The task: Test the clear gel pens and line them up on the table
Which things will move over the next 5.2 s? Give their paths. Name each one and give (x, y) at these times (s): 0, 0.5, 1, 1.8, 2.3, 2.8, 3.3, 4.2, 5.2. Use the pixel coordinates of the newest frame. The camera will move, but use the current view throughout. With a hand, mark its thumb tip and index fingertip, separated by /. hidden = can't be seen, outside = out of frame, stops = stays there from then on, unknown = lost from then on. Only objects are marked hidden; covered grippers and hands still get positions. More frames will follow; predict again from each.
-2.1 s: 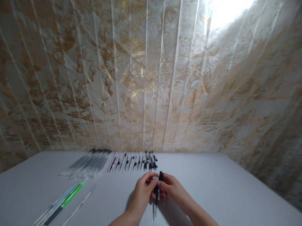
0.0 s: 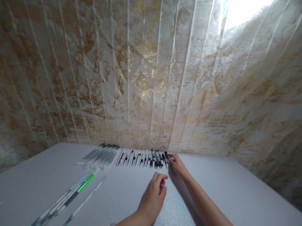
green gel pen: (85, 183) (85, 183) (86, 183) (158, 189) (164, 186) (163, 187) (162, 185) (166, 180) (166, 180)
left hand: (163, 188)/(168, 180) (145, 197)/(152, 189) (72, 197)/(73, 199) (146, 196)/(150, 196) (156, 187)/(157, 188) (157, 190)/(157, 187) (156, 190)/(156, 188) (154, 184)/(154, 187) (155, 192)/(157, 191)
right hand: (171, 161)/(166, 155) (175, 165)/(169, 160) (182, 174)/(177, 169) (181, 165)/(175, 170) (165, 177)/(171, 191) (166, 181)/(167, 187) (165, 184)/(165, 185) (169, 179)/(169, 180) (167, 177)/(168, 176)

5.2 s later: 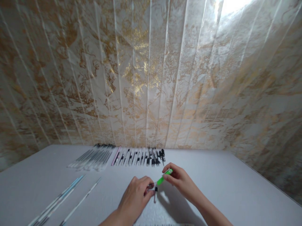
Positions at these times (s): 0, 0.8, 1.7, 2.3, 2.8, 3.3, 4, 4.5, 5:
green gel pen: (163, 178) (160, 192) (181, 175) (191, 178) hidden hidden hidden (170, 158) (167, 154)
thin pen refill: hidden (154, 176) (164, 177) (181, 190) (203, 191) (186, 191) (183, 191) stops
left hand: (152, 191)/(153, 190) (149, 179)/(150, 188) (150, 191)/(155, 187) (162, 218)/(170, 209) (176, 179)/(179, 177) (179, 155)/(175, 151) (157, 196)/(162, 201) (150, 199)/(158, 202) (148, 202)/(158, 203)
right hand: (164, 175)/(165, 175) (161, 197)/(153, 195) (172, 167)/(174, 169) (184, 177)/(184, 176) (193, 171)/(193, 172) (184, 171)/(181, 169) (172, 151)/(172, 153) (168, 167)/(169, 157) (171, 163)/(165, 155)

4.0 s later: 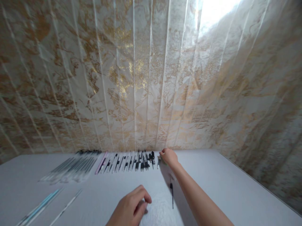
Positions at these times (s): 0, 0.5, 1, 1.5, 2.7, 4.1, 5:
thin pen refill: (172, 195) (172, 195) (172, 195) (172, 195) (162, 166) (161, 162) (160, 162)
left hand: (143, 205)/(148, 209) (137, 209)/(145, 211) (135, 212)/(145, 211) (136, 210)/(146, 210) (135, 212)/(145, 213) (136, 210)/(145, 213) (136, 210)/(145, 212)
right hand: (162, 153)/(162, 155) (158, 170)/(159, 159) (160, 165)/(155, 158) (159, 165)/(159, 155) (166, 153)/(163, 152) (166, 169)/(161, 164) (165, 160)/(161, 160)

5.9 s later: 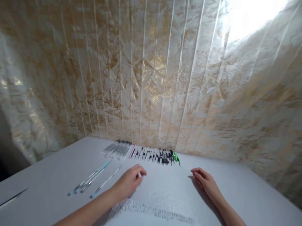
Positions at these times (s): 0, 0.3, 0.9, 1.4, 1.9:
clear white gel pen: (106, 181) (106, 181) (138, 176) (163, 189) (162, 191)
left hand: (141, 179)/(145, 178) (89, 174)/(90, 173) (129, 184)/(132, 187) (162, 187)/(164, 191) (157, 185)/(157, 186)
right hand: (193, 172)/(191, 173) (200, 181)/(197, 181) (187, 184)/(181, 183) (169, 183)/(171, 194) (171, 182)/(174, 195)

